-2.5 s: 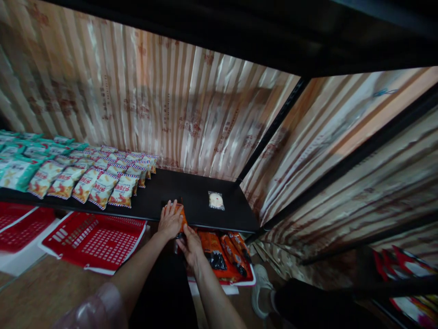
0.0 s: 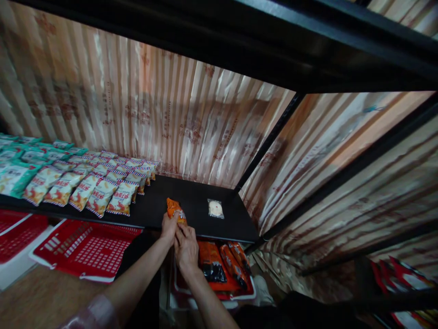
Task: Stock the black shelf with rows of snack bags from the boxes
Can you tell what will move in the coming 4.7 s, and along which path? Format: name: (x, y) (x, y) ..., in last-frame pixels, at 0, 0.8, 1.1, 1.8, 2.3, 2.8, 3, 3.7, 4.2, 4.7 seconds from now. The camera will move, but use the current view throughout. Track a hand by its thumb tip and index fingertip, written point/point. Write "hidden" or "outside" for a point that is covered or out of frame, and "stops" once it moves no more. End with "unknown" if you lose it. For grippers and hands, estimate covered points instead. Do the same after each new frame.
orange and black snack bag: (177, 216) (184, 204) (185, 200) (190, 203) (188, 200) (186, 197) (184, 199) (178, 198) (177, 198) (178, 195)
left hand: (177, 211)/(175, 212) (182, 198)/(182, 200) (184, 193)/(183, 195) (190, 194)/(190, 194) (188, 191)/(188, 191) (186, 187)/(186, 188) (182, 181)/(182, 185) (174, 181)/(170, 185) (175, 180)/(172, 185) (178, 181)/(178, 185)
right hand: (177, 239)/(171, 226) (181, 227)/(176, 223) (190, 209)/(189, 211) (198, 189)/(199, 191) (196, 184)/(199, 190) (194, 181)/(197, 188) (190, 181)/(192, 187) (183, 183)/(183, 189) (181, 191)/(180, 194) (182, 188)/(182, 191)

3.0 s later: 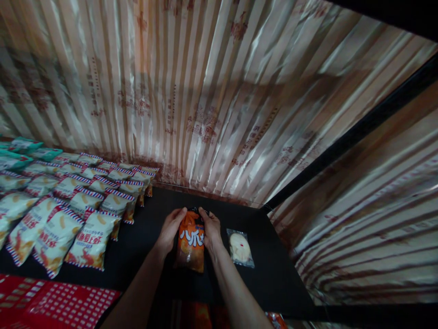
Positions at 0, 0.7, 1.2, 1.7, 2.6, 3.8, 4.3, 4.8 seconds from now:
orange and black snack bag: (191, 240) (180, 237) (178, 239) (181, 229) (184, 211) (171, 194) (164, 188) (163, 185)
left hand: (187, 210)/(188, 213) (174, 206)/(170, 210) (177, 206)/(172, 211) (182, 207)/(181, 210) (182, 208)/(179, 210) (163, 202)/(160, 197) (157, 203)/(157, 194) (158, 205)/(159, 193)
right hand: (200, 208)/(203, 215) (189, 212)/(190, 219) (186, 228)/(184, 229) (187, 218)/(188, 220) (189, 200)/(189, 204) (171, 197)/(174, 197) (166, 192)/(168, 191) (163, 189)/(166, 188)

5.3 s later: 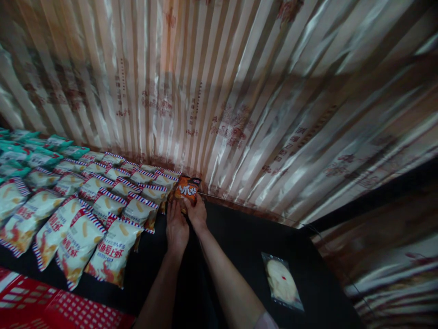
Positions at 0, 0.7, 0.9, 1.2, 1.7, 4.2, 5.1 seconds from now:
left hand: (180, 216)/(180, 202) (182, 216)/(181, 204) (188, 217)/(188, 206) (201, 230)/(205, 222) (257, 301)/(269, 290) outside outside
right hand: (186, 199)/(193, 194) (188, 204)/(196, 197) (193, 209)/(197, 202) (206, 223)/(203, 216) (265, 289)/(252, 269) outside outside

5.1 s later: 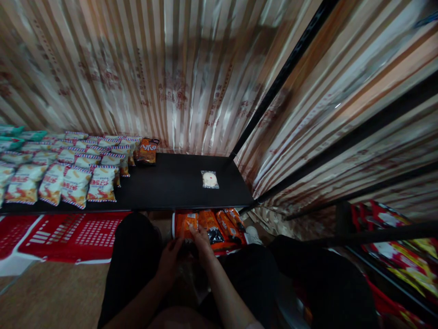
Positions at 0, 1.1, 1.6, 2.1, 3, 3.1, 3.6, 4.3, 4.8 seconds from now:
orange and black snack bag: (187, 228) (189, 229) (192, 230) (191, 232) (182, 229) (182, 230) (178, 235) (181, 231) (184, 223)
left hand: (183, 237)/(184, 239) (182, 239)/(184, 245) (180, 235)/(183, 241) (178, 234)/(177, 235) (170, 226)/(170, 228) (171, 226)/(170, 227) (168, 225)/(167, 226) (169, 213)/(167, 220) (170, 219)/(174, 223)
right hand: (190, 224)/(189, 222) (193, 225)/(193, 222) (198, 227)/(197, 227) (196, 229)/(194, 231) (196, 230)/(194, 232) (196, 231)/(193, 232) (193, 240)/(192, 237) (191, 237)/(192, 236) (192, 233)/(191, 232)

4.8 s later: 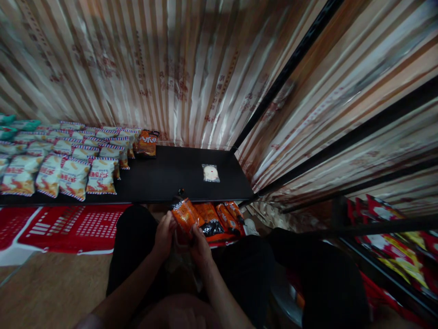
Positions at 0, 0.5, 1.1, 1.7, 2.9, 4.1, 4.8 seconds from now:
orange and black snack bag: (186, 216) (183, 216) (182, 218) (181, 218) (182, 228) (179, 230) (180, 219)
left hand: (172, 212)/(176, 216) (181, 217)/(178, 213) (178, 219)/(176, 215) (177, 220)/(175, 216) (180, 226)/(179, 221) (172, 213)/(169, 211) (175, 224)/(175, 210)

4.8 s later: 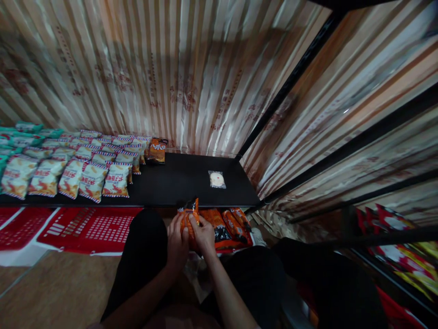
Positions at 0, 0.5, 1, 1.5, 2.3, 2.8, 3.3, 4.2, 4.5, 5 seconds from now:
orange and black snack bag: (190, 222) (185, 218) (174, 208) (172, 198) (177, 185) (180, 178) (175, 174) (175, 173) (173, 170) (168, 167)
left hand: (185, 226)/(185, 214) (179, 220)/(180, 212) (179, 214)/(176, 207) (176, 204)/(175, 200) (177, 185)/(175, 186) (178, 176)/(177, 177) (171, 168)/(169, 173) (173, 165)/(171, 169) (168, 160)/(168, 164) (164, 158)/(163, 163)
right hand: (191, 217)/(190, 218) (188, 214)/(186, 215) (183, 210)/(180, 204) (180, 203)/(177, 198) (186, 189)/(189, 187) (183, 183)/(185, 183) (178, 177)/(179, 177) (181, 156)/(185, 163) (181, 152)/(183, 161) (174, 157)/(173, 162)

